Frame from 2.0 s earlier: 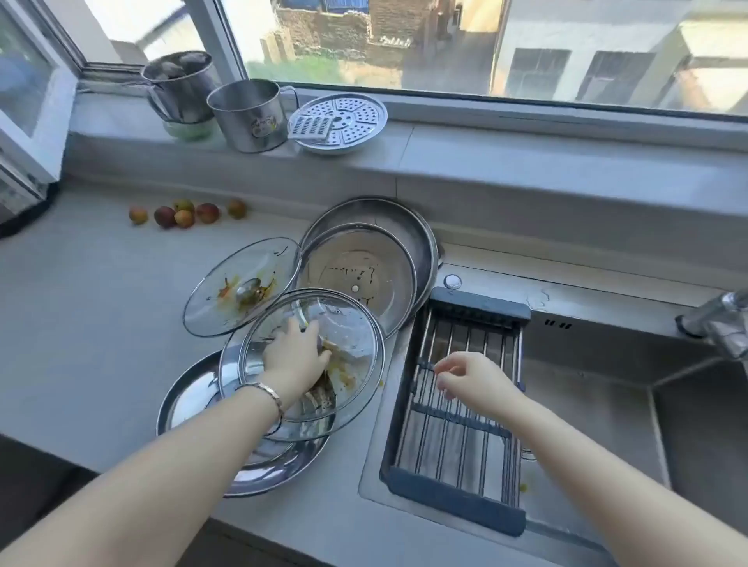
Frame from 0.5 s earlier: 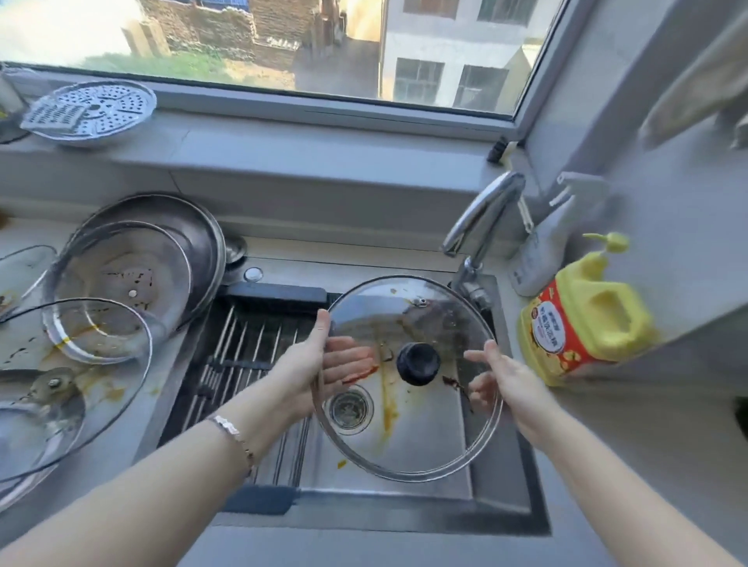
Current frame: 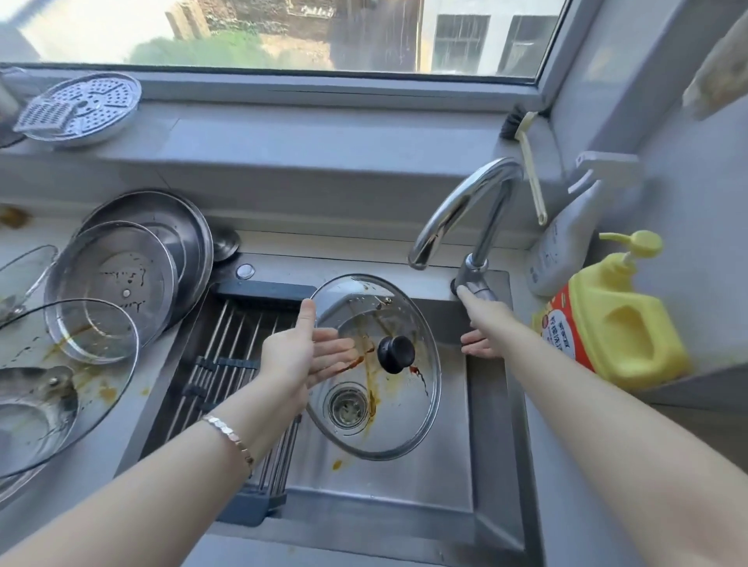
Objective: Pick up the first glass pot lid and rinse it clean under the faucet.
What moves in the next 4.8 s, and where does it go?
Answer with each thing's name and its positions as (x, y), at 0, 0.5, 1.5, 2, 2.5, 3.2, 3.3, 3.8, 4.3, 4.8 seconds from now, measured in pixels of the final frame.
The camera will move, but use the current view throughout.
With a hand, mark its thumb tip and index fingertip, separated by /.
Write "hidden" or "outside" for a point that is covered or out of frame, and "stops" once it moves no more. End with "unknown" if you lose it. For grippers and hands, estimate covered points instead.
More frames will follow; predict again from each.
glass pot lid with black knob: (374, 366) (387, 337) (389, 341) (389, 350) (390, 370) (380, 380) (380, 383) (380, 381) (364, 354) (349, 340)
left hand: (310, 299)/(337, 334) (334, 275)/(355, 309) (323, 291)/(353, 318) (318, 300)/(348, 326) (327, 308)/(354, 346) (330, 310)/(358, 352) (336, 313)/(356, 357) (324, 316)/(348, 358) (283, 308)/(315, 337) (270, 309)/(302, 335)
right hand: (458, 288)/(464, 314) (478, 304)/(465, 323) (335, 362)/(347, 330) (336, 322)/(342, 286) (335, 320)/(348, 282) (346, 294)/(389, 290) (380, 284)/(414, 312) (378, 285)/(409, 314) (380, 361)/(392, 318) (388, 351)/(416, 315)

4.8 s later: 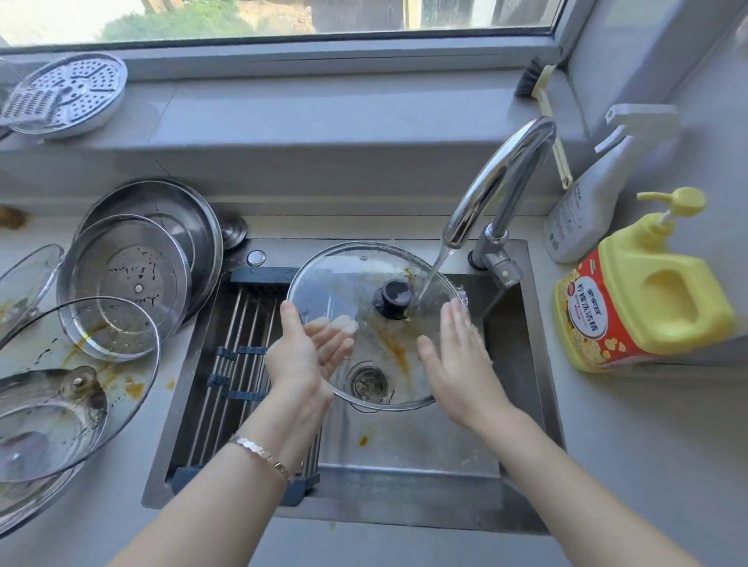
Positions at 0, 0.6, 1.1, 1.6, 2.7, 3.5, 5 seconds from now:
glass pot lid with black knob: (376, 325) (381, 305) (428, 365) (434, 367) (419, 326) (409, 356) (421, 346)
left hand: (292, 298)/(327, 323) (279, 296)/(318, 313) (339, 345)/(361, 352) (425, 337)/(427, 334) (419, 360)/(407, 314) (332, 327)/(348, 331) (328, 293)/(357, 313)
right hand: (418, 333)/(443, 294) (384, 401)/(364, 376) (512, 311)/(489, 326) (508, 299)/(491, 322) (430, 309)/(422, 316) (383, 333)/(396, 287) (376, 357)/(355, 323)

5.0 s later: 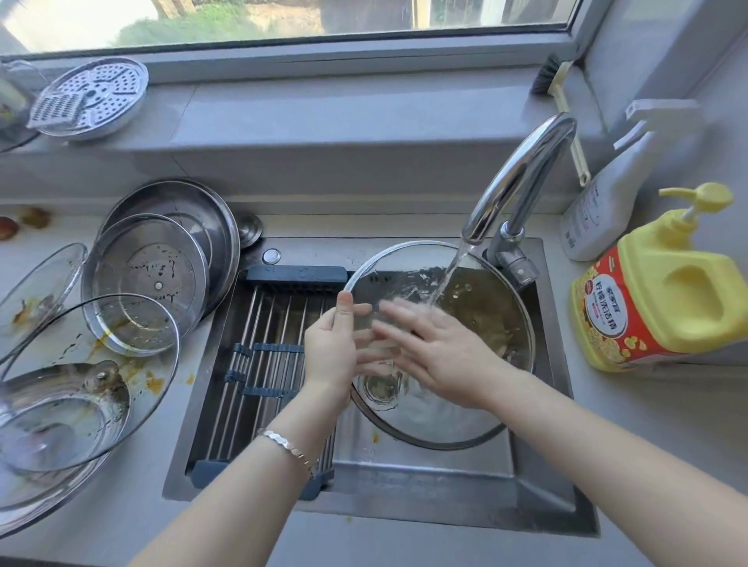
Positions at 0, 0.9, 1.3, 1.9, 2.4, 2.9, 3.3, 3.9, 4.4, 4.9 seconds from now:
glass pot lid with black knob: (438, 343) (393, 313) (389, 304) (387, 311) (381, 354) (434, 354) (422, 342) (467, 375) (425, 358) (401, 350)
left hand: (346, 290)/(375, 310) (310, 268)/(335, 286) (308, 266)/(331, 283) (315, 267)/(331, 289) (316, 283)/(328, 313) (346, 352)/(371, 365) (346, 327)/(356, 336) (445, 411)/(448, 410) (331, 331)/(379, 340) (334, 371)/(359, 381)
right hand: (393, 353)/(372, 320) (422, 389)/(405, 368) (431, 372)/(430, 385) (445, 405)/(417, 406) (495, 319)/(468, 288) (496, 300)/(486, 283) (499, 317)/(499, 299) (518, 332)/(519, 355) (500, 328)/(487, 332) (440, 292)/(435, 275)

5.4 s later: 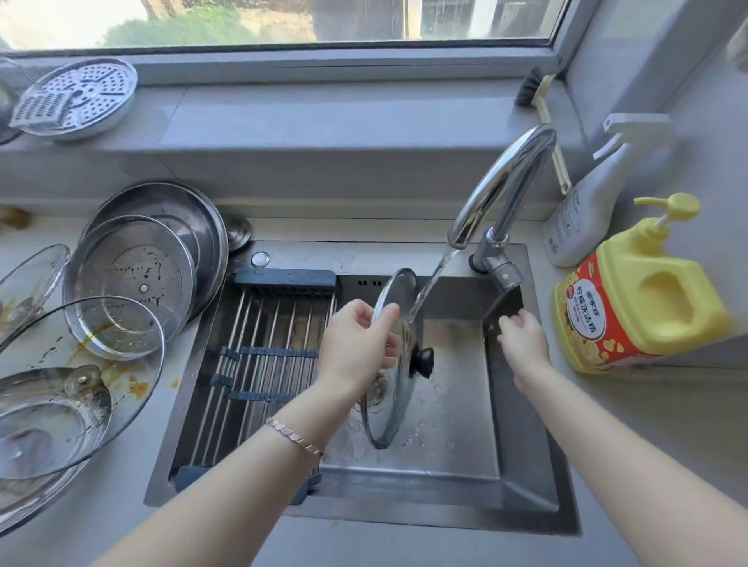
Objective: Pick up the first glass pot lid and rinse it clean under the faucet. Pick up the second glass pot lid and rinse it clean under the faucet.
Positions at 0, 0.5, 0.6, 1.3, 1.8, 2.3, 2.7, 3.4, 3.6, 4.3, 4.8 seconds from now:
glass pot lid with black knob: (394, 357) (374, 361) (375, 363) (409, 379) (377, 409) (360, 408) (300, 347) (287, 354) stops
glass pot lid with metal knob: (25, 291) (25, 291) (25, 291) (25, 291) (25, 291) (25, 291) (25, 291) (25, 291) (25, 291) (16, 307) (21, 241)
left hand: (393, 305)/(383, 326) (378, 327)/(372, 329) (377, 329)/(371, 327) (338, 368)/(345, 381) (273, 412)/(280, 414) (222, 400)/(233, 401) (216, 405)/(229, 377) (215, 413)/(226, 388) (173, 335)/(186, 333) (1, 328)/(33, 320) outside
right hand: (501, 321)/(504, 311) (473, 292)/(490, 272) (459, 303)/(475, 285) (425, 353)/(432, 373) (386, 377)/(397, 396) (352, 380)/(373, 384) (269, 339)/(282, 325) (274, 346)/(279, 329) (222, 316)/(232, 307) (175, 333)/(177, 339) (179, 299)/(192, 313)

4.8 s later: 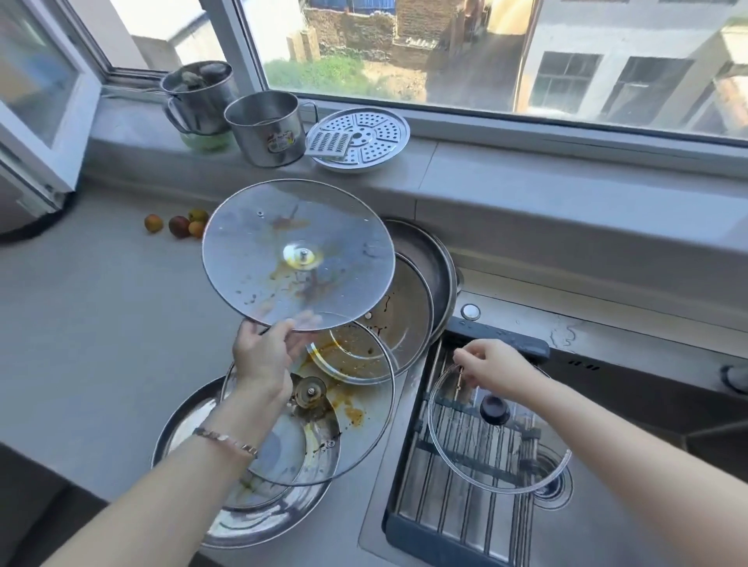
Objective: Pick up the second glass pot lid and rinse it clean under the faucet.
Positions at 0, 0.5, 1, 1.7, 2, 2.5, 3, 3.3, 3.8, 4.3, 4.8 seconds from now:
glass pot lid with metal knob: (299, 254) (578, 400) (737, 533) (689, 441) (707, 448) (709, 456) (730, 468) (729, 476) outside outside outside
left hand: (295, 325)/(277, 305) (514, 455)/(515, 418) (629, 440)/(645, 454) (622, 374)/(639, 383) (644, 378)/(647, 385) (641, 385)/(648, 392) (654, 392)/(667, 402) (648, 396)/(674, 411) (667, 406)/(681, 420) (675, 418)/(685, 430) (688, 416)/(731, 446)
right hand: (453, 348)/(453, 362) (711, 404)/(659, 410) outside outside outside outside (728, 420)/(740, 383) (720, 461)/(709, 400) (713, 483)/(688, 406) (708, 447)/(716, 391) (716, 414)/(721, 356)

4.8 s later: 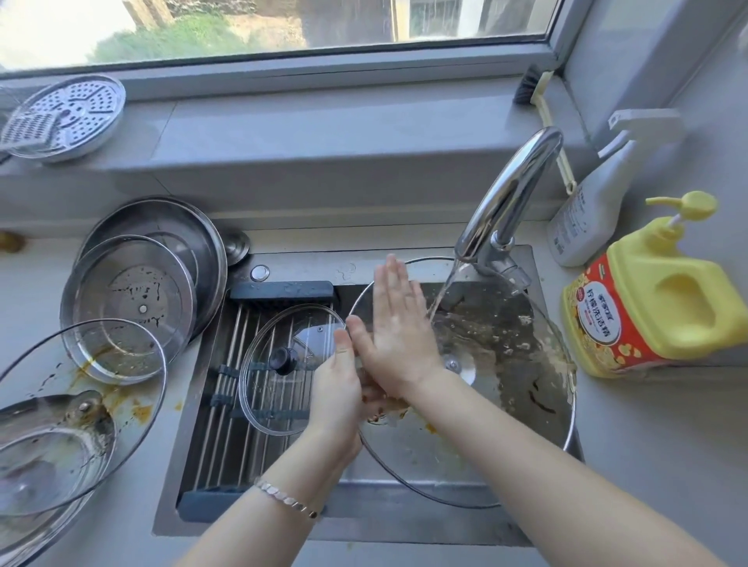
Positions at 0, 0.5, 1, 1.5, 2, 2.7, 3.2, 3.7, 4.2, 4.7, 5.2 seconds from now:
glass pot lid with metal knob: (459, 379) (436, 342) (385, 313) (370, 313) (374, 332) (463, 386) (387, 367) (467, 410) (444, 375) (416, 369) (427, 378)
left hand: (343, 323)/(384, 337) (324, 305)/(365, 309) (277, 304)/(320, 300) (261, 310)/(301, 303) (263, 319)/(306, 317) (340, 331)/(383, 343) (282, 323)/(321, 331) (392, 404)/(361, 394) (486, 422)/(493, 368) (354, 328)/(382, 326) (357, 326)/(390, 330)
right hand: (354, 315)/(383, 258) (344, 356)/(347, 300) (334, 431)/(329, 363) (377, 419)/(374, 350) (413, 366)/(428, 305) (347, 340)/(336, 281) (476, 362)/(485, 332) (532, 365)/(527, 364) (498, 342)/(497, 340) (355, 357)/(367, 311) (364, 348)/(356, 293)

